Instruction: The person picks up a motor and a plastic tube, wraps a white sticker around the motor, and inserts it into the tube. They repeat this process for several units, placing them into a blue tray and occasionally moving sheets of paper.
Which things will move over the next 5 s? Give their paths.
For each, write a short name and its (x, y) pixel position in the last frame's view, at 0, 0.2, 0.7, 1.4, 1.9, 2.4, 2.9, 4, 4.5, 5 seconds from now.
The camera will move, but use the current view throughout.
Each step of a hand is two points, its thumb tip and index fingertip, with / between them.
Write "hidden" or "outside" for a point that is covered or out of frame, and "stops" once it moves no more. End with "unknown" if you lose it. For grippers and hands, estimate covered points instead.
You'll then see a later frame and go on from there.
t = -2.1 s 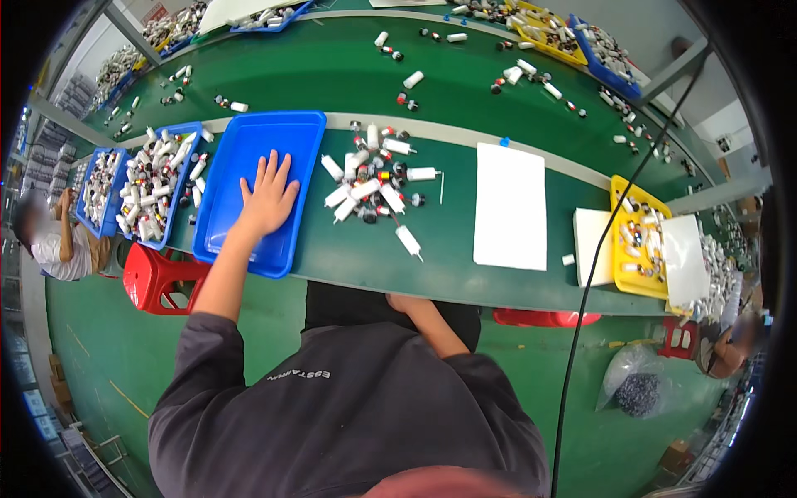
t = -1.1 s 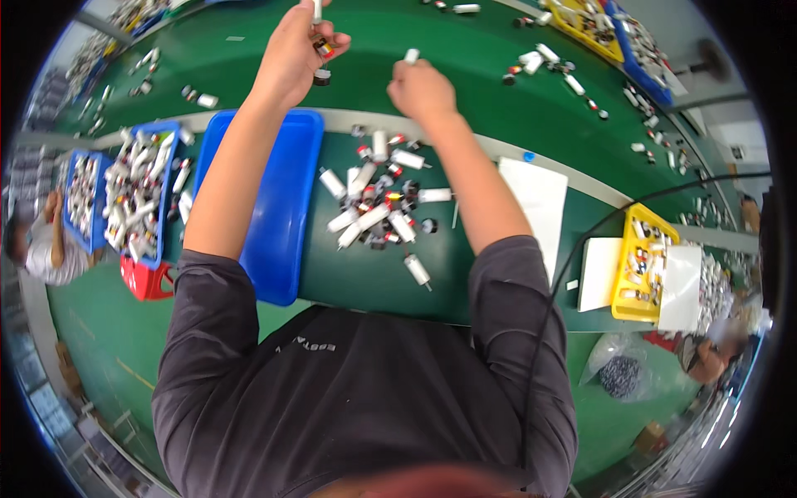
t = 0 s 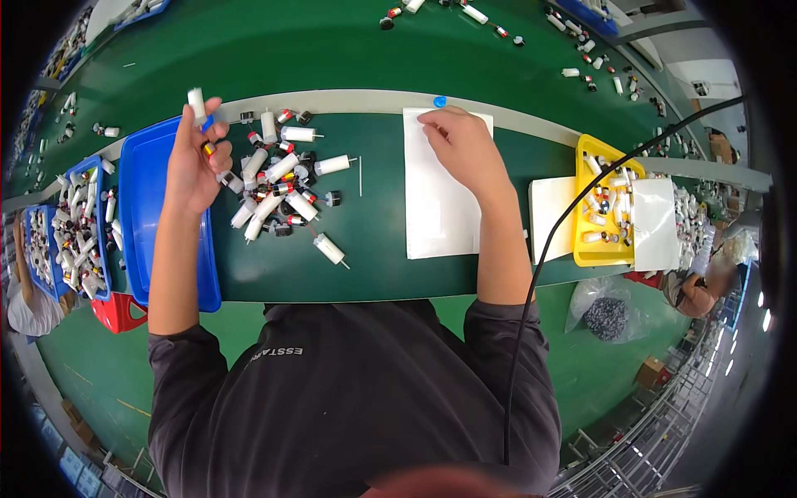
white tube with wired motor: (197, 105) (251, 81) (451, 194) (421, 82) (297, 26) (314, 14) (319, 22) (132, 181) (146, 225) (146, 225)
white tube with wired motor: (415, 4) (415, 4) (415, 4) (415, 4) (415, 4) (415, 4) (415, 4) (415, 4) (415, 4) outside
small white sticker: hidden hidden (484, 227) (527, 203) (402, 16) (381, 25) (364, 65) hidden hidden hidden
left hand: (187, 110)/(219, 103) (260, 97)/(273, 102) (437, 203)/(452, 183) (445, 108)/(457, 129) (326, 27)/(369, 23) (352, 61)/(359, 24) (350, 68)/(368, 31) (145, 138)/(144, 108) (146, 170)/(140, 151) (324, 7)/outside
right hand: (432, 127)/(427, 120) (470, 135)/(466, 122) (484, 251)/(478, 232) (517, 214)/(536, 206) (360, 79)/(401, 34) (366, 80)/(377, 41) (379, 63)/(380, 60) (445, 110)/(444, 105) (487, 254)/(485, 245) (488, 256)/(494, 247)

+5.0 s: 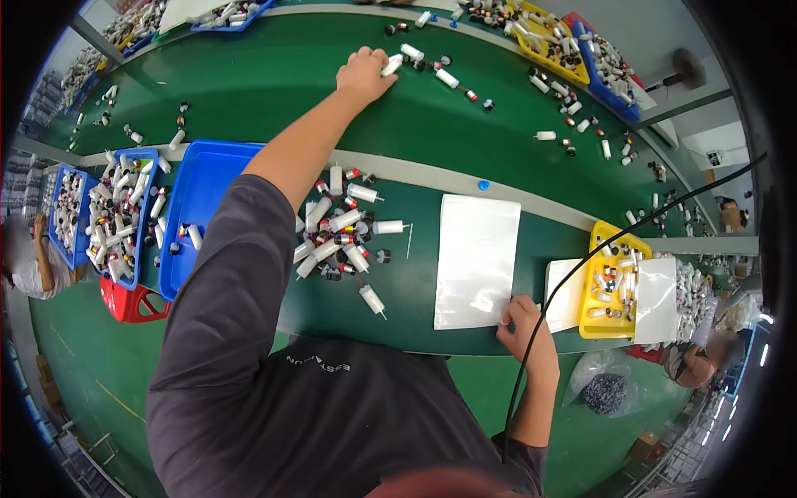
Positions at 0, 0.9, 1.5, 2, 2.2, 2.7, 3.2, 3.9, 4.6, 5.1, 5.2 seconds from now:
white tube with wired motor: (392, 65) (403, 146) (426, 149) (390, 141) (387, 140) (411, 175) (469, 146) (475, 138) (471, 146) (476, 149) (475, 152)
small white sticker: hidden (465, 148) (488, 121) (469, 112) (463, 118) (403, 117) (517, 110) (539, 133) (441, 158) stops
left hand: (393, 75)/(383, 63) (386, 100)/(417, 135) (460, 169)/(464, 139) (435, 138)/(435, 119) (433, 143)/(435, 123) (423, 177)/(430, 166) (450, 182)/(465, 165) (445, 165)/(461, 118) (433, 163)/(456, 120) (435, 161)/(452, 131) (433, 152)/(449, 130)
right hand: (506, 325)/(513, 318) (416, 200)/(460, 165) (447, 165)/(482, 137) (438, 153)/(459, 126) (445, 154)/(466, 131) (390, 198)/(409, 143) (473, 151)/(507, 122) (543, 149)/(545, 144) (452, 160)/(452, 150) (456, 157)/(454, 141) (456, 158)/(455, 142)

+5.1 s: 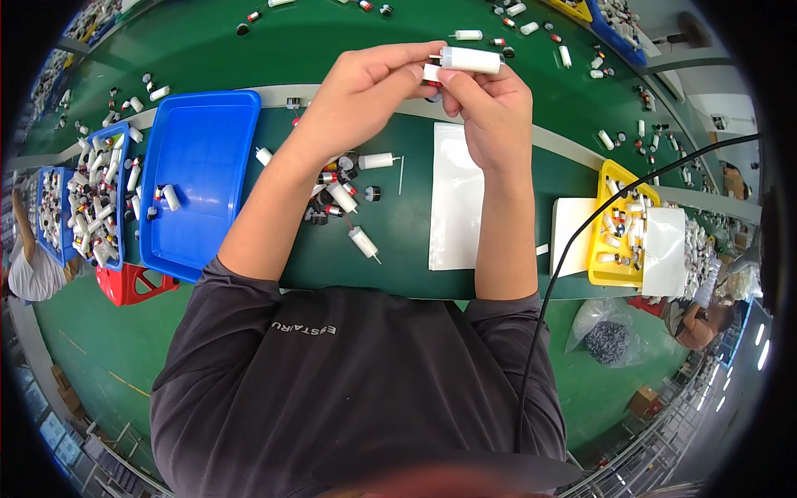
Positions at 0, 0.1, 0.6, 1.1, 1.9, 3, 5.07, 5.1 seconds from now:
white tube with wired motor: (471, 60) (471, 63) (476, 61) (503, 89) (174, 151) hidden (170, 157) (170, 157)
white tube with wired motor: (280, 1) (280, 1) (280, 1) (280, 1) (280, 1) (300, 18) hidden hidden
white sticker sheets: (573, 235) (573, 235) (573, 235) (573, 235) (573, 235) (573, 235) (589, 240) (592, 242)
yellow tray of parts: (621, 227) (621, 227) (621, 227) (621, 227) (621, 227) (621, 227) (635, 242) (636, 243)
left hand: (423, 78)/(441, 46) (420, 68)/(437, 46) (421, 67)/(431, 61) (442, 107)/(452, 88) (180, 154)/(176, 140) (311, 38)/(311, 31) (588, 196)/(587, 186) (592, 196)/(589, 185)
right hand: (448, 73)/(444, 57) (447, 74)/(446, 59) (443, 81)/(445, 65) (467, 104)/(473, 72) (464, 170)/(474, 172) (453, 224)/(466, 218) (595, 264)/(603, 269) (599, 266)/(607, 272)

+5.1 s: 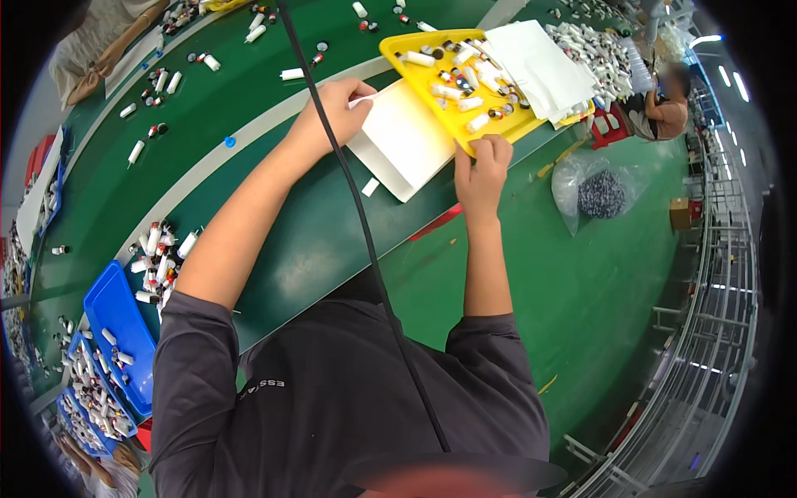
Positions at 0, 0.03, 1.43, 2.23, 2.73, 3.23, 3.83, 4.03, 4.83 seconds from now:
white tube with wired motor: (136, 152) (136, 152) (136, 152) (136, 152) (136, 152) (136, 152) (136, 152) (136, 152) (71, 236)
white sticker sheets: (398, 139) (401, 138) (292, 267) (237, 240) (230, 256) (236, 258) (259, 248) (259, 237) (247, 246)
left hand: (368, 104)/(367, 96) (369, 101)/(367, 95) (272, 273)/(245, 218) (189, 174)/(207, 168) (207, 205)/(216, 194) (204, 206)/(213, 205) (225, 193)/(226, 190) (173, 174)/(173, 173) (55, 223)/(65, 201)
right hand: (456, 150)/(467, 147) (462, 147)/(474, 145) (349, 276)/(333, 235) (258, 183)/(265, 168) (246, 189)/(251, 172) (234, 182)/(247, 175) (250, 171)/(255, 161) (247, 171)/(255, 154) (217, 199)/(209, 192)

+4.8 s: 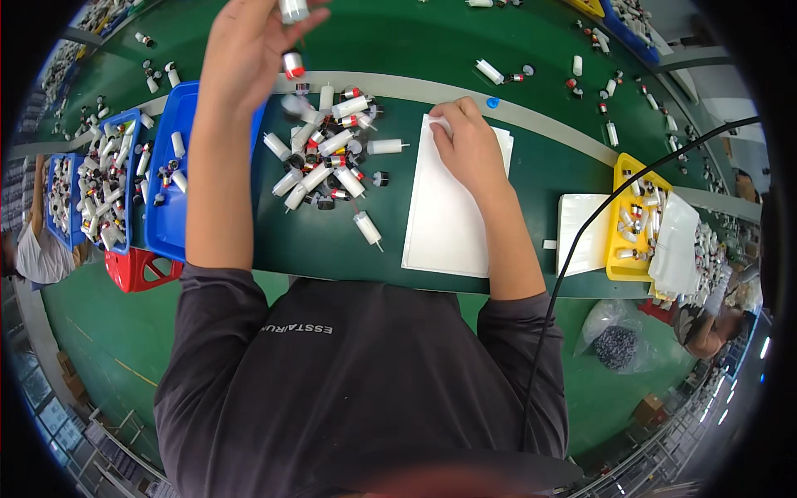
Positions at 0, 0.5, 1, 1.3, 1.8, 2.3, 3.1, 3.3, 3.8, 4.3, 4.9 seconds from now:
white tube with wired motor: (293, 10) (378, 26) (404, 20) (386, 21) (390, 23) (390, 52) (173, 150) hidden hidden hidden hidden
white tube with wired motor: hidden hidden hidden hidden hidden hidden hidden outside outside (439, 34) (452, 34)
small white sticker: hidden hidden (505, 25) (485, 18) (431, 63) (428, 62) hidden hidden hidden hidden hidden
left hand: outside (357, 6)/(398, 5) (430, 63)/(450, 36) (424, 62)/(438, 30) (418, 63)/(436, 40) (426, 72)/(439, 48) (169, 155)/(167, 133) (243, 47)/(241, 32) outside (411, 33)/(454, 53) (451, 87)/(462, 62)
right hand: (439, 128)/(436, 116) (446, 121)/(471, 85) (421, 86)/(498, 35) (425, 79)/(491, 28) (449, 59)/(443, 53) (442, 57)/(442, 54) (440, 128)/(436, 108) (443, 134)/(441, 115) (440, 135)/(446, 128) (426, 113)/(490, 64) (456, 109)/(505, 77)

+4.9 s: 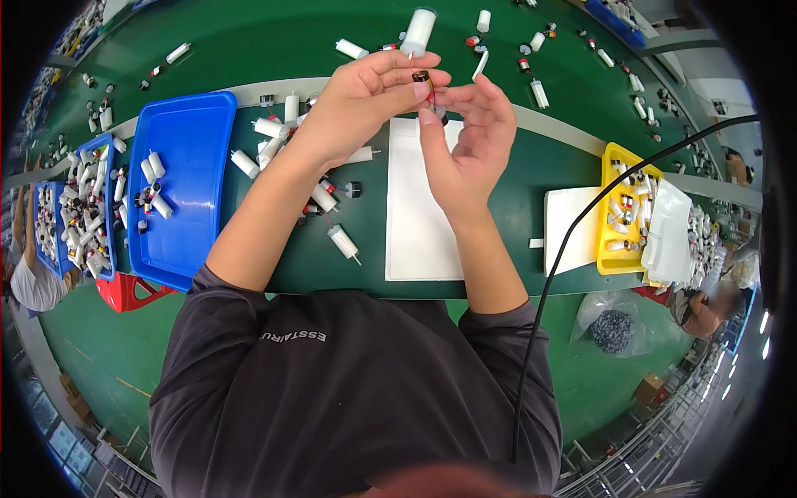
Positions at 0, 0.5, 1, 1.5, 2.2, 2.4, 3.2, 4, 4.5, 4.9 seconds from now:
white tube with wired motor: (418, 32) (448, 56) (467, 77) (467, 74) (143, 174) (143, 176) (145, 189) stops
white tube with wired motor: (351, 50) (351, 50) (351, 50) (351, 50) (351, 50) (351, 50) (389, 55) (412, 118) (421, 123) (425, 166)
small white sticker: (481, 61) (425, 103) (430, 109) (435, 108) hidden hidden hidden hidden hidden hidden
left hand: (422, 89)/(435, 61) (422, 104)/(444, 72) (419, 112)/(444, 87) (430, 114)/(450, 93) (140, 181)/(130, 173) (167, 123)/(164, 112) (376, 50)/(389, 60) (410, 116)/(396, 124) (419, 122)/(399, 132) (417, 172)/(406, 160)
right hand: (429, 113)/(480, 76) (447, 109)/(445, 97) (443, 108)/(446, 101) (449, 112)/(461, 102) (429, 128)/(423, 112) (429, 132)/(424, 121) (427, 126)/(426, 122) (429, 126)/(425, 120) (445, 128)/(439, 119) (443, 121)/(442, 118)

